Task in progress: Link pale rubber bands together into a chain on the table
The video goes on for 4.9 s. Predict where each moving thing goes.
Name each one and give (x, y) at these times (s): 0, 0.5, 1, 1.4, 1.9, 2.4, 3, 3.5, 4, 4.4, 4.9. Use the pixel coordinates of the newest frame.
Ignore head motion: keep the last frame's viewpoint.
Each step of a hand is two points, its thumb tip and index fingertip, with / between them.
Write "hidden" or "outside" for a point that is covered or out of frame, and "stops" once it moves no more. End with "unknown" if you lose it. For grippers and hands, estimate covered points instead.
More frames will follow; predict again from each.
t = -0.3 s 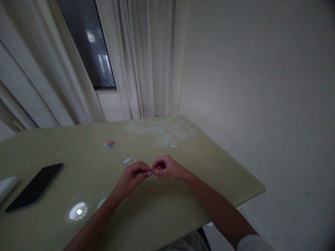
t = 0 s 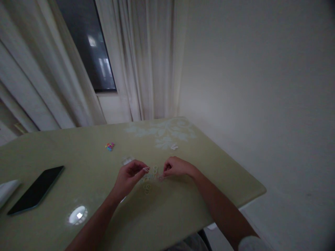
bunch of white rubber bands: (146, 169) (145, 169) (145, 169) (144, 169) (147, 170) (149, 174) (148, 175) (149, 172) (147, 169) (139, 162) (139, 162)
left hand: (148, 169)/(147, 169) (148, 168)/(145, 169) (147, 168)/(145, 169) (147, 168)/(145, 169) (148, 169)/(148, 169) (150, 173)/(148, 174) (150, 174)/(148, 174) (151, 171)/(149, 169) (147, 168)/(148, 168) (141, 161)/(141, 160) (141, 161)/(139, 161)
right hand: (162, 176)/(164, 175) (162, 179)/(163, 178) (162, 180)/(163, 179) (161, 172)/(161, 170) (160, 168)/(160, 166) (151, 173)/(152, 169) (150, 171)/(151, 170) (149, 171)/(149, 170) (149, 166)/(150, 165) (144, 180)/(143, 179) (156, 178)/(153, 177)

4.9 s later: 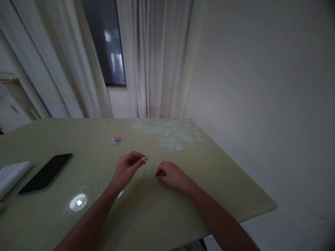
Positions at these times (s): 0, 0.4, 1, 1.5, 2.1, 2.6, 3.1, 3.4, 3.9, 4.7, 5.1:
bunch of white rubber bands: (144, 160) (145, 161) (146, 163) (152, 168) (149, 164) (126, 148) (127, 154) (128, 155) hidden hidden hidden
left hand: (147, 159)/(145, 159) (147, 159)/(145, 159) (149, 162)/(149, 160) (154, 168)/(152, 168) (150, 164)/(149, 163) (126, 149)/(127, 150) (123, 151)/(126, 155) (124, 152)/(127, 156) (126, 151)/(127, 155) (154, 161)/(157, 158) (150, 161)/(151, 160)
right hand: (159, 177)/(156, 176) (166, 170)/(161, 169) (159, 170)/(158, 170) (155, 167)/(156, 167) (156, 163)/(156, 164) (158, 161)/(158, 162) (158, 159)/(160, 160) (157, 161)/(157, 163) (145, 177)/(144, 175) (153, 160)/(154, 162) (153, 171)/(154, 168)

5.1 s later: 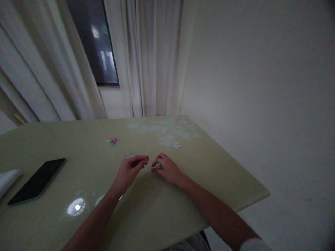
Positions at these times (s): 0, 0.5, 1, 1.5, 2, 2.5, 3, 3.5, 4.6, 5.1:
bunch of pink rubber bands: (146, 162) (148, 163) (153, 167) (147, 162) (145, 162) (155, 170) (142, 157) (130, 149) hidden (128, 157)
left hand: (147, 160)/(149, 158) (150, 163)/(149, 161) (154, 169)/(152, 167) (148, 161)/(146, 159) (146, 161)/(145, 160) (156, 170)/(156, 167) (142, 156)/(141, 154) (131, 148)/(132, 150) (141, 165)/(144, 167) (153, 168)/(155, 168)
right hand: (152, 170)/(152, 167) (154, 161)/(155, 162) (152, 165)/(153, 167) (170, 171)/(169, 170) (166, 172)/(170, 171) (153, 171)/(155, 169) (156, 160)/(157, 160) (157, 159)/(158, 161) (162, 172)/(161, 171) (162, 170)/(162, 169)

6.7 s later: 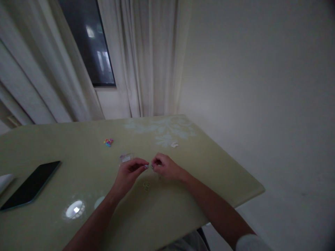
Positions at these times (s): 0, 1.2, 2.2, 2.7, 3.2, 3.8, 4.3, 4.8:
bunch of pale blue rubber bands: (147, 167) (144, 163) (146, 164) (139, 160) (138, 161) (149, 174) (148, 171) (136, 151)
left hand: (148, 166)/(148, 165) (145, 162)/(145, 160) (147, 165)/(146, 164) (142, 159)/(139, 158) (141, 160)/(139, 159) (152, 173)/(149, 173) (150, 170)/(148, 169) (137, 152)/(137, 150)
right hand: (152, 168)/(152, 167) (160, 165)/(160, 166) (149, 164)/(149, 166) (150, 182)/(149, 182) (153, 184)/(152, 182) (152, 170)/(155, 171) (150, 171)/(152, 173) (152, 161)/(153, 163)

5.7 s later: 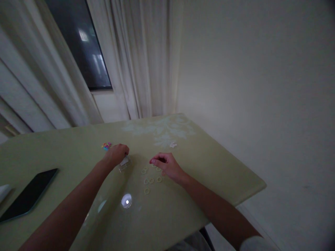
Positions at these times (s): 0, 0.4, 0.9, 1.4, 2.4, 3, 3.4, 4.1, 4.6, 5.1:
bunch of yellow rubber bands: hidden hidden hidden hidden (154, 165) (154, 165) (154, 166) (145, 172) (149, 181) (150, 181)
left hand: (122, 154)/(125, 156) (122, 152)/(124, 155) (142, 168)/(143, 169) (141, 172)/(143, 174) (155, 166)/(153, 163) (155, 167)/(155, 162) (155, 168)/(155, 164) (146, 172)/(146, 173) (142, 189)/(149, 189) (146, 187)/(148, 188)
right hand: (151, 161)/(150, 163) (156, 160)/(155, 161) (159, 172)/(159, 171) (157, 171)/(157, 170) (154, 164)/(156, 167) (154, 164)/(156, 166) (153, 165)/(155, 168) (161, 181)/(159, 180) (153, 180)/(152, 177) (153, 184)/(154, 179)

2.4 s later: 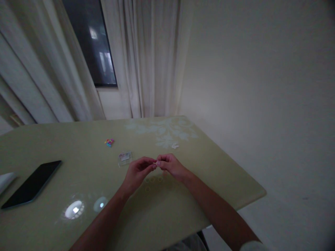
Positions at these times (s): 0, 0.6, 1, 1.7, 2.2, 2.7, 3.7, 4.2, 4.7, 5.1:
bunch of yellow rubber bands: (157, 164) (157, 165) (157, 166) (147, 170) (149, 180) (151, 180) (155, 169) (146, 160) (147, 160) (150, 164)
left hand: (157, 166)/(156, 162) (157, 166)/(157, 162) (158, 167)/(157, 163) (148, 170)/(147, 172) (142, 187)/(149, 188) (146, 185)/(148, 187) (155, 168)/(155, 168) (147, 159)/(149, 159) (148, 161)/(147, 159) (151, 164)/(151, 163)
right hand: (156, 164)/(158, 166) (156, 163)/(158, 166) (156, 164)/(157, 167) (161, 181)/(159, 180) (153, 179)/(152, 176) (153, 183)/(154, 178) (155, 167)/(157, 168) (157, 165)/(157, 163) (156, 162)/(157, 163) (155, 161)/(157, 163)

